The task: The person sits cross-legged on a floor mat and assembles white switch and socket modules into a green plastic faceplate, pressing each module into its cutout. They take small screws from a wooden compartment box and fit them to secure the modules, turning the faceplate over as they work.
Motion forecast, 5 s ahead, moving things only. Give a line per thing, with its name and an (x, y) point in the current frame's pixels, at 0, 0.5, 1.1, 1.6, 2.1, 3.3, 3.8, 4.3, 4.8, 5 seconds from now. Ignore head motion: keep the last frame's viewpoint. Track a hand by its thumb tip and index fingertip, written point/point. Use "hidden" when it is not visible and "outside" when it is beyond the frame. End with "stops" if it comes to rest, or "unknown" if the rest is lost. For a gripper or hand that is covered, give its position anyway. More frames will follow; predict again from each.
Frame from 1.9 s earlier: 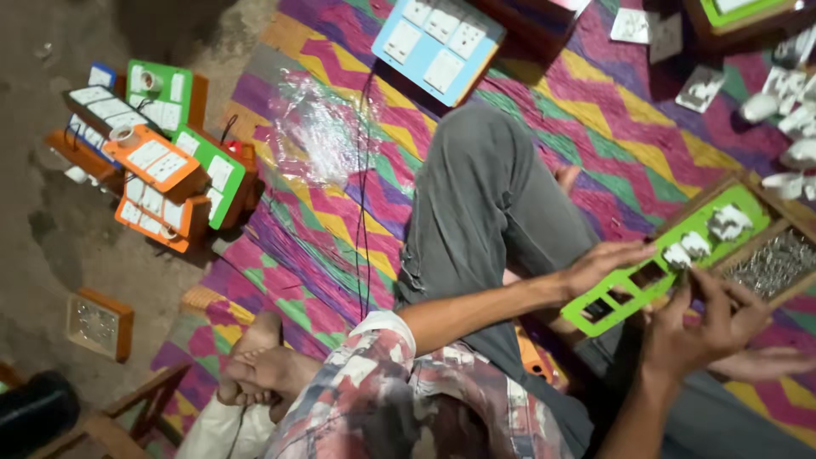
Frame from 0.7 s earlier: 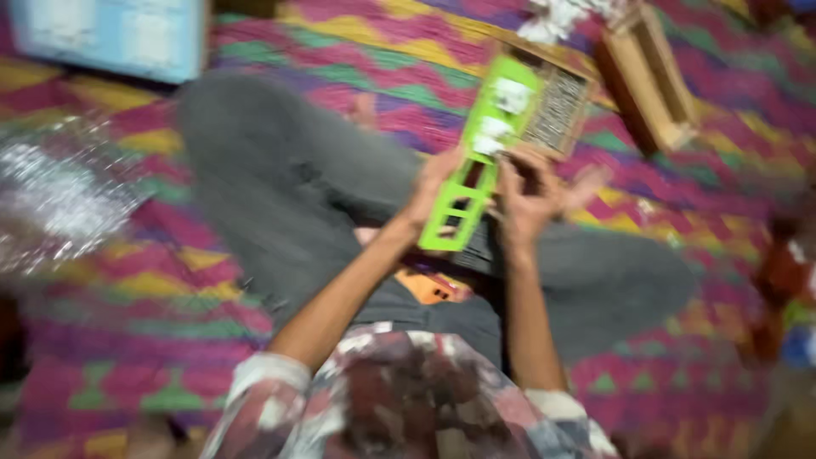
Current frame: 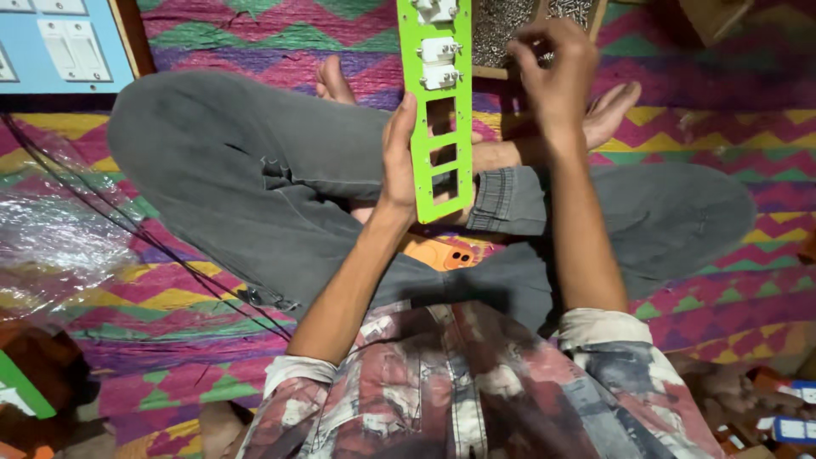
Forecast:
green faceplate with white switches and socket: (439, 89) (453, 95) (461, 105) (466, 114) (464, 115) (460, 115) (468, 119) (476, 119) (474, 114) (468, 109)
left hand: (405, 97)/(451, 99) (420, 101)/(466, 105) (430, 113)/(467, 105) (440, 123)/(470, 103) (437, 124)/(470, 107) (419, 111)/(481, 116) (424, 118)/(487, 123) (439, 123)/(483, 126) (435, 116)/(486, 117) (431, 113)/(476, 112)
right hand: (515, 43)/(523, 30) (506, 56)/(509, 47) (506, 107)/(514, 96) (494, 112)/(505, 99) (493, 112)/(502, 102) (483, 133)/(503, 109) (484, 126)/(507, 112) (501, 117)/(512, 107) (515, 121)/(524, 111) (505, 129)/(513, 115)

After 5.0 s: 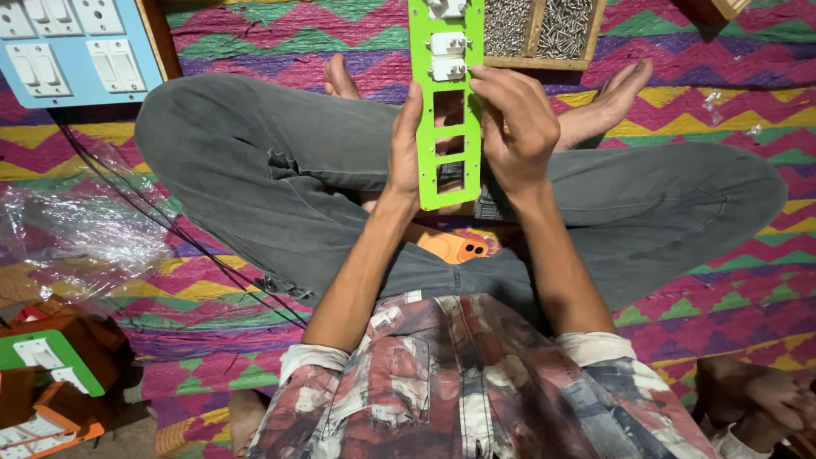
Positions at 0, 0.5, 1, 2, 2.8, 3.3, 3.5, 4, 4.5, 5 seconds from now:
green faceplate with white switches and socket: (447, 82) (443, 79) (439, 81) (430, 82) (419, 82) (475, 74) (470, 102) (444, 121) stops
left hand: (411, 87)/(456, 85) (411, 89)/(451, 86) (409, 92)/(445, 86) (393, 91)/(441, 89) (380, 95)/(431, 96) (462, 143)/(440, 80) (457, 168)/(455, 103) (448, 159)/(460, 114) (445, 156)/(457, 119) (439, 144)/(451, 108)
right hand: (480, 96)/(482, 79) (466, 108)/(465, 90) (459, 109)/(461, 99) (459, 102)/(463, 94) (475, 85)/(476, 83) (557, 50)/(539, 26) (578, 99)/(589, 64) (473, 116)/(472, 100) (470, 99)/(472, 86) (590, 13)/(581, 2)

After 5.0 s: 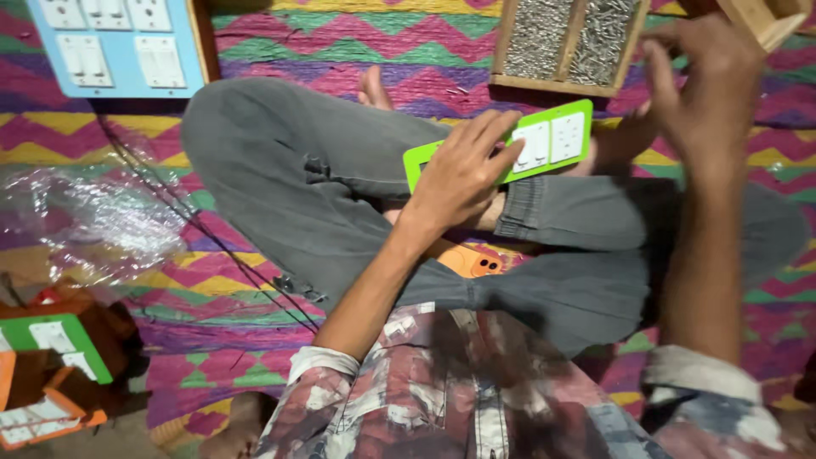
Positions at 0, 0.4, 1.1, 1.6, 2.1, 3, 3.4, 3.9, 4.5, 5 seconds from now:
green faceplate with white switches and socket: (500, 148) (507, 137) (507, 141) (507, 139) (509, 143) (530, 158) (519, 161) (522, 152) (519, 148) (558, 156)
left hand: (495, 169)/(514, 137) (503, 172)/(531, 129) (499, 183)/(528, 132) (499, 182)/(532, 131) (502, 183)/(535, 133) (521, 194)/(550, 150) (519, 188)/(546, 146) (518, 173)/(546, 139) (520, 178)/(562, 135) (536, 192)/(579, 143)
right hand: (662, 58)/(654, 47) (601, 51)/(611, 35) (608, 39)/(616, 35) (614, 38)/(629, 8) (596, 63)/(588, 58) (605, 101)/(598, 92) (604, 119)/(593, 122) (573, 127)/(573, 119) (560, 139)/(574, 125) (674, 92)/(670, 91)

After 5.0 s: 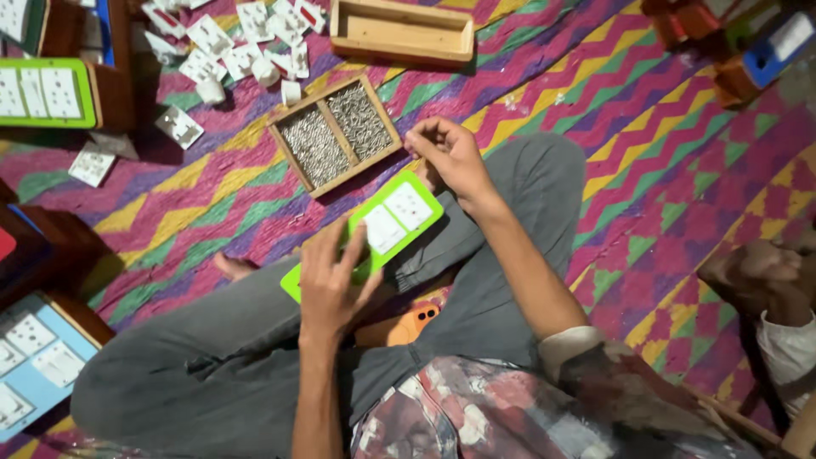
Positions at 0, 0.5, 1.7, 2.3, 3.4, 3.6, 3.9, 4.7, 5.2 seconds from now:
green faceplate with white switches and socket: (363, 238) (196, 269) (244, 238) (264, 231) (278, 226) stops
left hand: (377, 269)/(362, 225) (182, 304)/(208, 249) (227, 264)/(255, 220) (244, 253)/(268, 222) (254, 246)/(284, 220) (255, 248)/(293, 224) (254, 249)/(290, 225) (251, 248)/(282, 226) (247, 248)/(279, 221)
right hand: (411, 139)/(412, 138) (330, 180)/(328, 167) (303, 161)/(303, 158) (294, 208)/(286, 195) (292, 210)/(288, 201) (296, 210)/(292, 201) (293, 216)/(289, 205) (286, 217)/(277, 206) (286, 217)/(279, 205)

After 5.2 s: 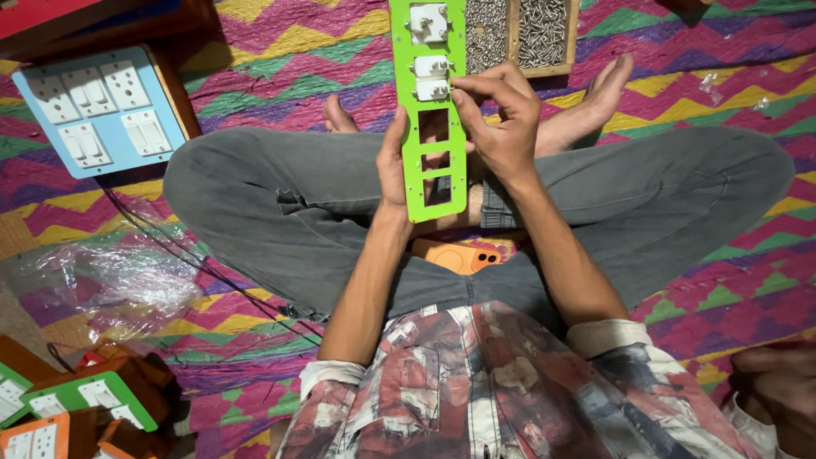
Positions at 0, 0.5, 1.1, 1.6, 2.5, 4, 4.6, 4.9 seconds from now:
right hand: (454, 94)/(456, 78) (452, 96)/(461, 83) (448, 107)/(461, 81) (457, 99)/(459, 83) (449, 114)/(467, 87) (448, 111)/(474, 96) (447, 112)/(467, 89) (447, 114)/(462, 90)

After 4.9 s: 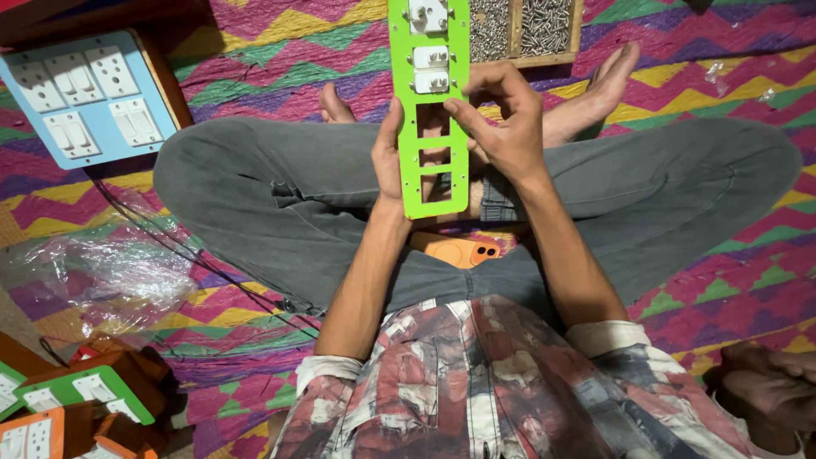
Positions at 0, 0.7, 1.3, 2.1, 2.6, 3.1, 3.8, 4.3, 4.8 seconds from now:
green faceplate with white switches and socket: (432, 93) (432, 93) (432, 93) (438, 95) (468, 74) (444, 117) (443, 98) (441, 70) (443, 80)
left hand: (392, 99)/(438, 81) (393, 100)/(441, 82) (393, 102)/(435, 80) (398, 111)/(438, 93) (399, 130)/(402, 55) (452, 130)/(454, 112) (447, 103)/(456, 98) (441, 69)/(443, 66) (444, 88)/(441, 77)
right hand: (448, 106)/(463, 81) (446, 103)/(467, 79) (451, 106)/(463, 82) (451, 110)/(473, 82) (482, 80)/(473, 54) (472, 99)/(462, 65) outside unknown

